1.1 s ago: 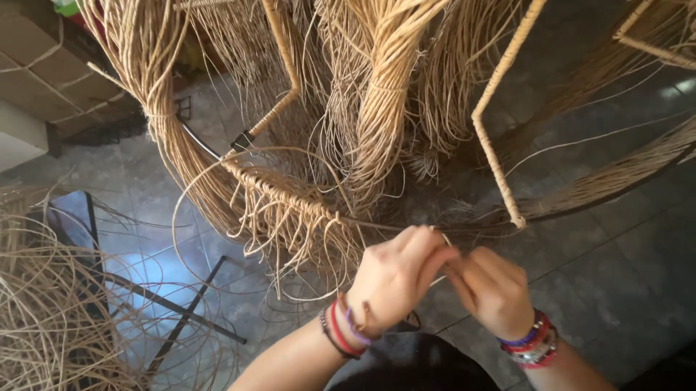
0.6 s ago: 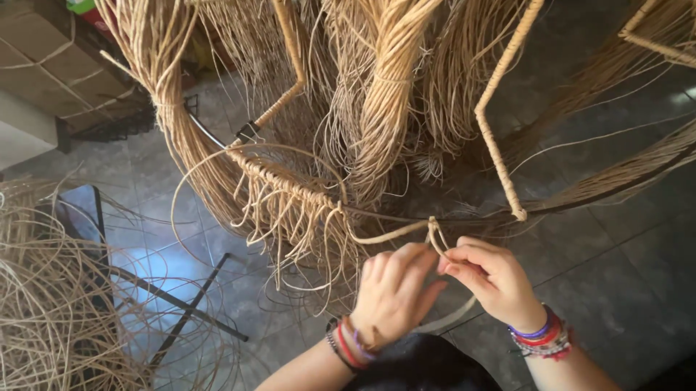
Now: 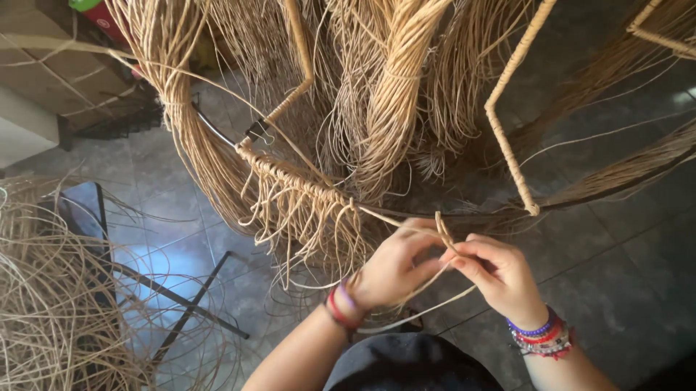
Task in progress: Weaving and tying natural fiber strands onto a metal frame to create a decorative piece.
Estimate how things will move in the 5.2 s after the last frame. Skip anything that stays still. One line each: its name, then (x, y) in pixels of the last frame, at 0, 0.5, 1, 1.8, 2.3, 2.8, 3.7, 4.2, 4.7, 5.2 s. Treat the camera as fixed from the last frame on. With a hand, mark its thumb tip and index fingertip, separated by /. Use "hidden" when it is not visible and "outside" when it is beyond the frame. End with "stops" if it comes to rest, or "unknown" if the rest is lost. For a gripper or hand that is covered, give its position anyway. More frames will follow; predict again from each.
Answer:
long tan fiber strand: (446, 245) (446, 247) (443, 245) (436, 244) (427, 245) (422, 245) (412, 237) (408, 224) (404, 225) (398, 238)
left hand: (448, 270)/(445, 245) (443, 259)/(446, 262) (452, 268)/(452, 259) (442, 269)/(443, 264) (407, 274)/(405, 273) (388, 291)/(386, 285) (352, 166)/(360, 208) (337, 137)/(349, 177) (351, 202)/(365, 206) (351, 248)/(354, 284)
right hand: (453, 258)/(444, 258) (456, 260)/(453, 258) (454, 256)/(453, 253) (448, 255)/(442, 243) (438, 260)/(435, 248) (440, 252)/(432, 245) (421, 261)/(420, 254) (425, 261)/(414, 247) (421, 268)/(408, 255) (426, 226)/(429, 212)

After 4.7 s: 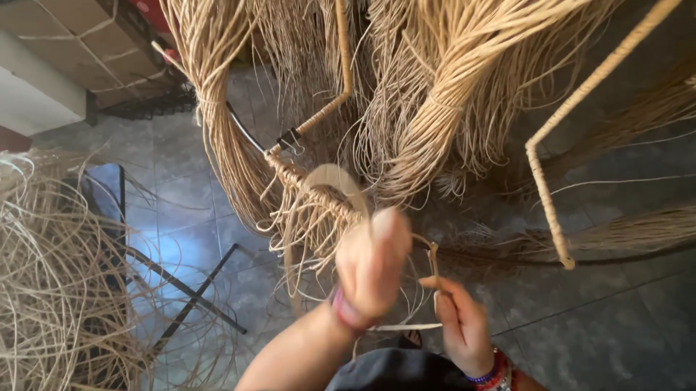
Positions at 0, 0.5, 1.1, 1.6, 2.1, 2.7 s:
long tan fiber strand: (431, 254) (426, 269) (371, 230) hidden hidden hidden
left hand: (382, 227)/(394, 232) (376, 274)/(374, 310) (348, 255)/(359, 266) (296, 308)/(298, 308) outside outside
right hand: (442, 299)/(428, 282) (453, 258)/(459, 244) (452, 250)/(465, 248) (340, 292)/(331, 278) outside (26, 351)/(3, 351)

